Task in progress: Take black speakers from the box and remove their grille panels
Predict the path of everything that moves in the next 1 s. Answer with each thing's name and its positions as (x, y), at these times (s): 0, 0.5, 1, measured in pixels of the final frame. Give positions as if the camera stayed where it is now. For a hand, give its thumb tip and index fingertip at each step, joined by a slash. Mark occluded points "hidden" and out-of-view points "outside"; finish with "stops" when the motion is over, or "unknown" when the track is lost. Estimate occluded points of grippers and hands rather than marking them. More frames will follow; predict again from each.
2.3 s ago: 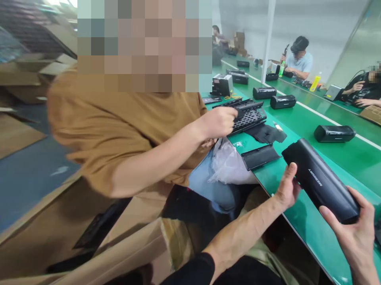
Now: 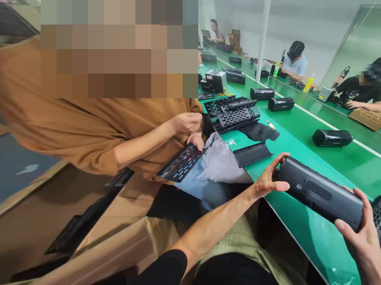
left hand: (288, 190)/(290, 156) (295, 197)/(296, 160) (293, 188)/(292, 154)

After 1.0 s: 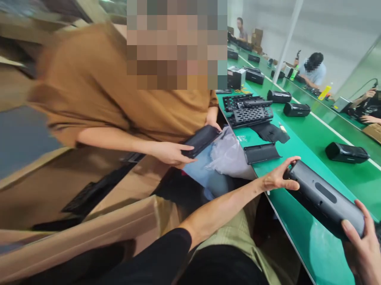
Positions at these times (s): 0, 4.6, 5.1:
curved black fabric-covered grille panel: (262, 153) (271, 196) (271, 195)
left hand: (301, 194)/(302, 161) (254, 195)/(262, 184) (255, 195)/(264, 184)
right hand: (342, 221)/(354, 207) (295, 192)/(299, 194) (295, 192)/(300, 194)

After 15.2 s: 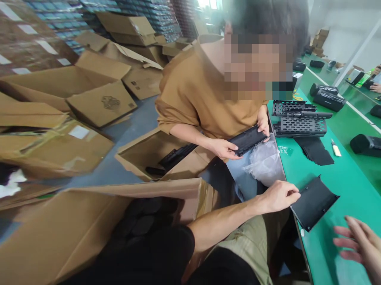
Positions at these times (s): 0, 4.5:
left hand: (299, 195)/(299, 199) (343, 206)/(354, 163)

